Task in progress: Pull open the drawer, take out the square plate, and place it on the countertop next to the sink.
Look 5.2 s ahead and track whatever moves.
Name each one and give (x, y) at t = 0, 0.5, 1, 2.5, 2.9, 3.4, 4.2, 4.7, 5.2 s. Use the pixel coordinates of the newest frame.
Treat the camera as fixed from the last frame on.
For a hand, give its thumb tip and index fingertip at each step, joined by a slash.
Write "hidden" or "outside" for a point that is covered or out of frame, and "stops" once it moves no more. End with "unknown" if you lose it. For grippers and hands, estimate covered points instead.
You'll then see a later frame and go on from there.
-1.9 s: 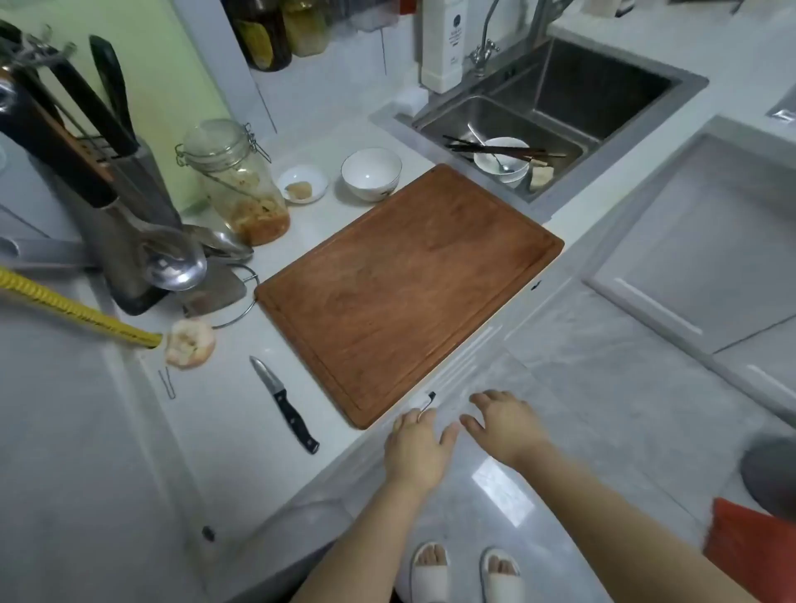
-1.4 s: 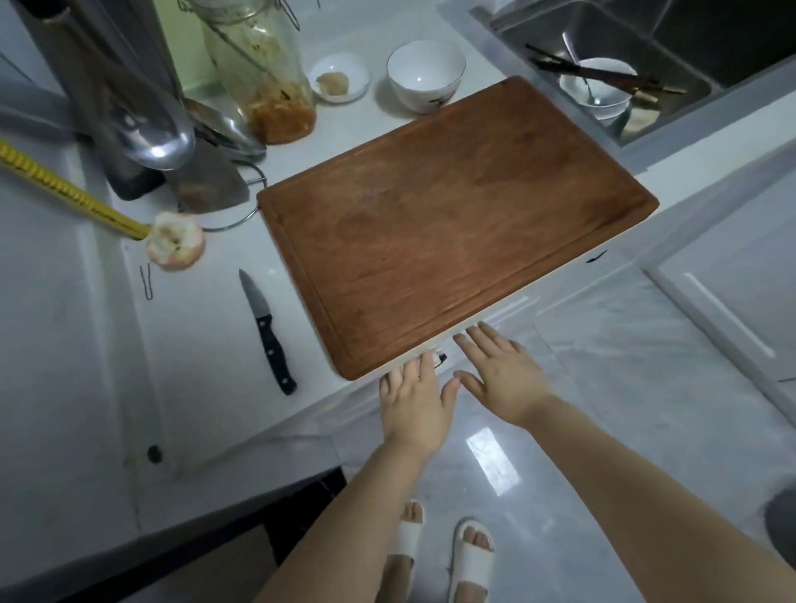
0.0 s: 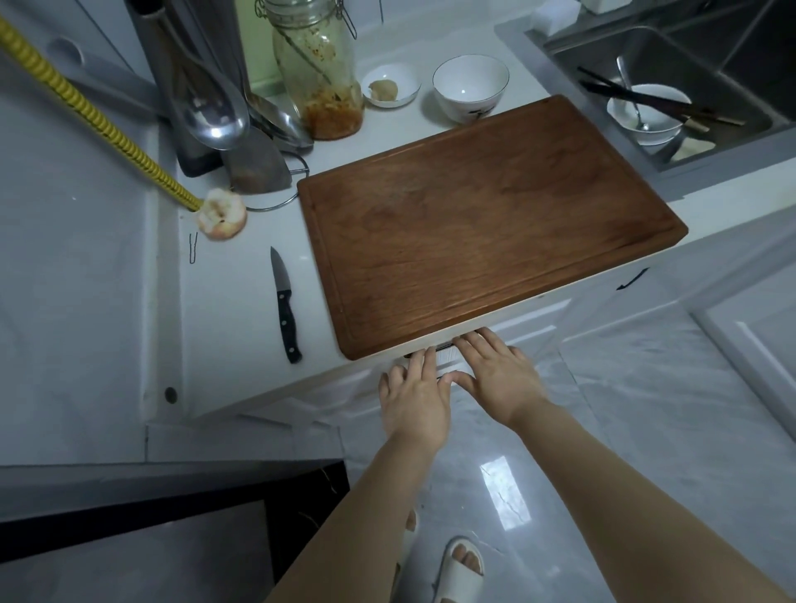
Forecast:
white dish drawer: (429, 361) (450, 378) (479, 444) (550, 503) stops
white square plate: hidden hidden (578, 350) (578, 350) (575, 336) (571, 337) (680, 400) outside hidden
left hand: (445, 372)/(427, 343) (462, 421)/(445, 383) (490, 475)/(466, 435) (531, 405)/(518, 408) (502, 369)/(485, 369) (496, 364)/(476, 361) (534, 400)/(535, 400) (665, 351)/(678, 358) outside
right hand: (447, 369)/(455, 332) (469, 418)/(473, 375) (504, 460)/(510, 420) (568, 411)/(570, 394) (598, 355)/(612, 331) (625, 352)/(616, 333) (743, 422)/(710, 398) outside outside

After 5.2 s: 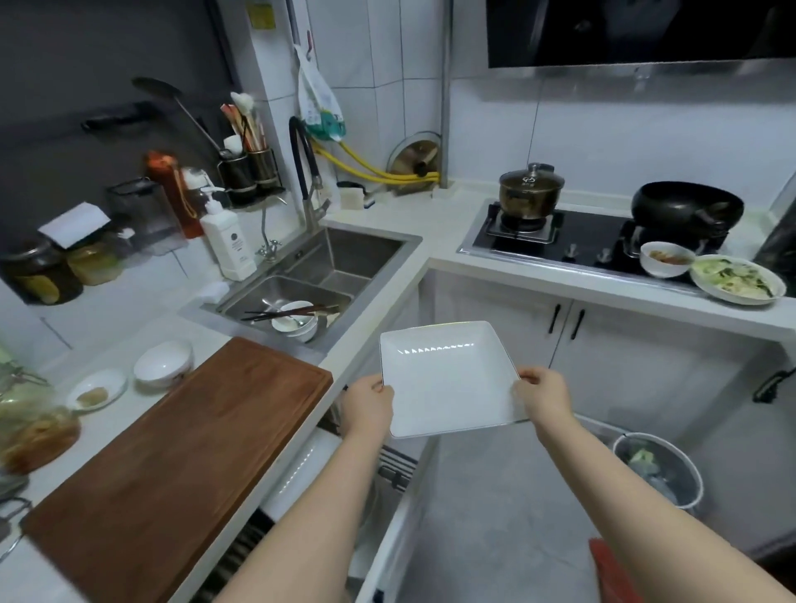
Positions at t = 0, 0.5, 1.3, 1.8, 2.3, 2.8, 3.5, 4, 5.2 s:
white square plate: (450, 378) (510, 350) (490, 288) (485, 248) (445, 228) (419, 217) (401, 215) (395, 217) (392, 220)
left hand: (384, 393)/(395, 390) (455, 370)/(466, 367) (443, 297)/(454, 291) (457, 257)/(464, 247) (415, 232)/(423, 224) (393, 217)/(396, 215) (371, 208)/(372, 207) (367, 207)/(367, 208) (364, 212)/(361, 214)
right hand: (521, 391)/(504, 382) (576, 353)/(561, 343) (539, 288)/(532, 276) (525, 245)/(515, 234) (479, 221)/(473, 211) (449, 209)/(444, 206) (427, 206)/(424, 206) (415, 211)/(413, 206) (409, 216)/(409, 217)

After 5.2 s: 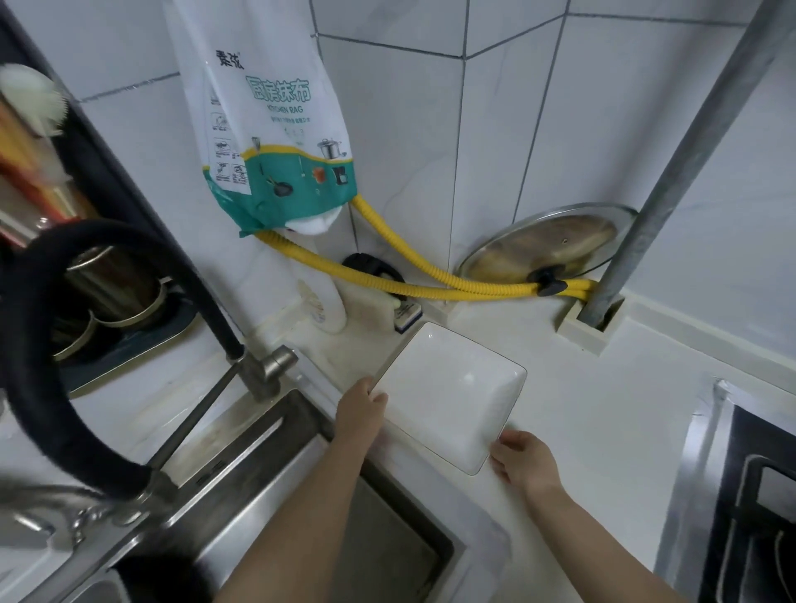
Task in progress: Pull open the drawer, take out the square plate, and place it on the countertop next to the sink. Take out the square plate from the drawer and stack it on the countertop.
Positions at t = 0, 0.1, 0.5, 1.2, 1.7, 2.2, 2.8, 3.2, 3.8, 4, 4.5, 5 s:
white square plate: (448, 397) (447, 395) (448, 367) stops
left hand: (380, 392)/(376, 381) (375, 411)/(367, 397) (376, 587)/(356, 550) outside unknown
right hand: (490, 444)/(489, 443) (487, 452)/(489, 452) (468, 576)/(462, 552) outside unknown

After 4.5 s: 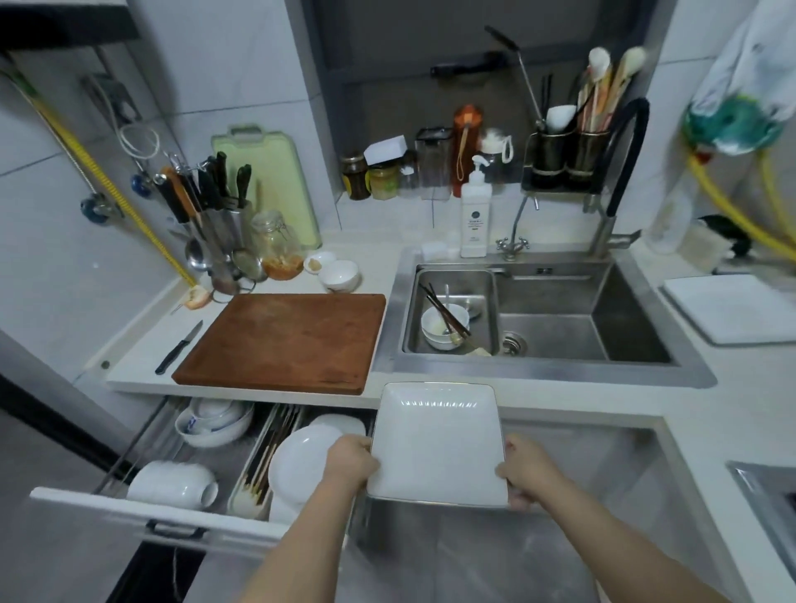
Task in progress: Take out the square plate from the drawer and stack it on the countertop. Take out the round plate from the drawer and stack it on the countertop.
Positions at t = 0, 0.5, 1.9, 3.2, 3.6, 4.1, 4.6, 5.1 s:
white square plate: (438, 444) (583, 383) (728, 294) (740, 302) stops
left hand: (367, 468)/(380, 467) (499, 392)/(519, 394) (671, 265)/(674, 265) (684, 277)/(691, 273) (660, 300)/(660, 290) (582, 341)/(576, 344) (487, 368)/(478, 379) (361, 440)/(358, 454)
right hand: (507, 472)/(496, 461) (660, 425)/(644, 411) (763, 330)/(755, 334) (759, 329)/(759, 340) (731, 337)/(732, 345) (623, 339)/(631, 339) (517, 378)/(521, 376) (388, 434)/(405, 438)

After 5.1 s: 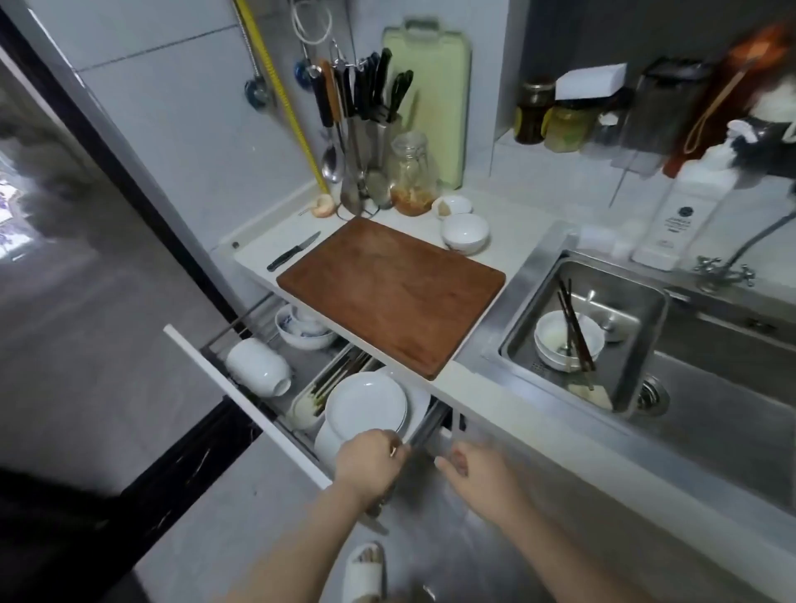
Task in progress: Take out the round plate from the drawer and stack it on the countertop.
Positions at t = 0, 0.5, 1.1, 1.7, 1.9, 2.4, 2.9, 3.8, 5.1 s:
white round plate: (366, 407) (366, 407) (362, 405) (361, 407) (354, 404) (367, 427) (478, 506) outside outside
left hand: (406, 440)/(400, 450) (335, 394)/(333, 405) (332, 394)/(333, 381) (328, 392)/(337, 390) (319, 389)/(329, 387) (333, 401)/(338, 407) (428, 465)/(432, 465) outside outside
right hand: (436, 456)/(453, 472) (352, 411)/(371, 412) (373, 425)/(400, 423) (391, 436)/(404, 423) (386, 433)/(399, 420) (407, 463)/(416, 456) (549, 571)/(546, 571) outside outside

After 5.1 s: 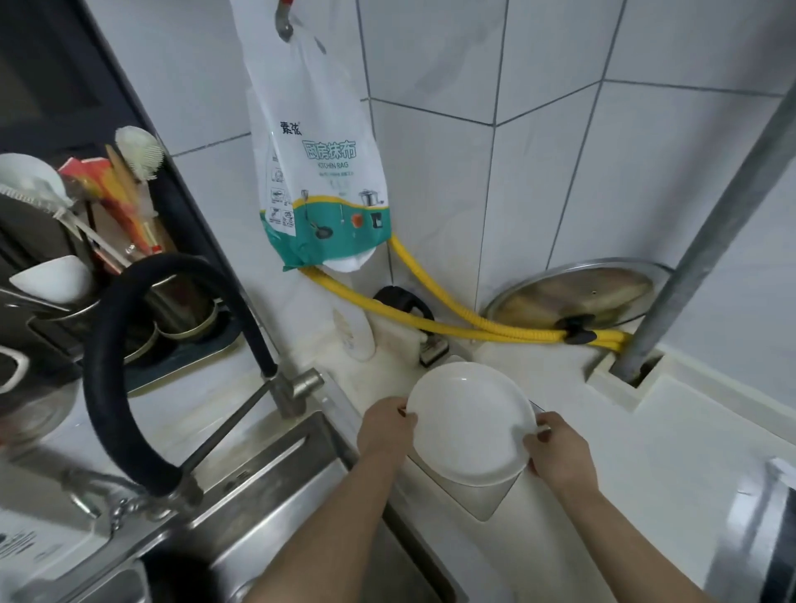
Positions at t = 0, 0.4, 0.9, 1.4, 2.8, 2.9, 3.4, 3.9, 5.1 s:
left hand: (411, 412)/(416, 410) (410, 417)/(411, 419) (413, 416)/(414, 414) (399, 507)/(393, 518) unknown
right hand: (532, 440)/(529, 425) (527, 439)/(523, 427) (526, 442)/(521, 432) (494, 509)/(495, 483) unknown

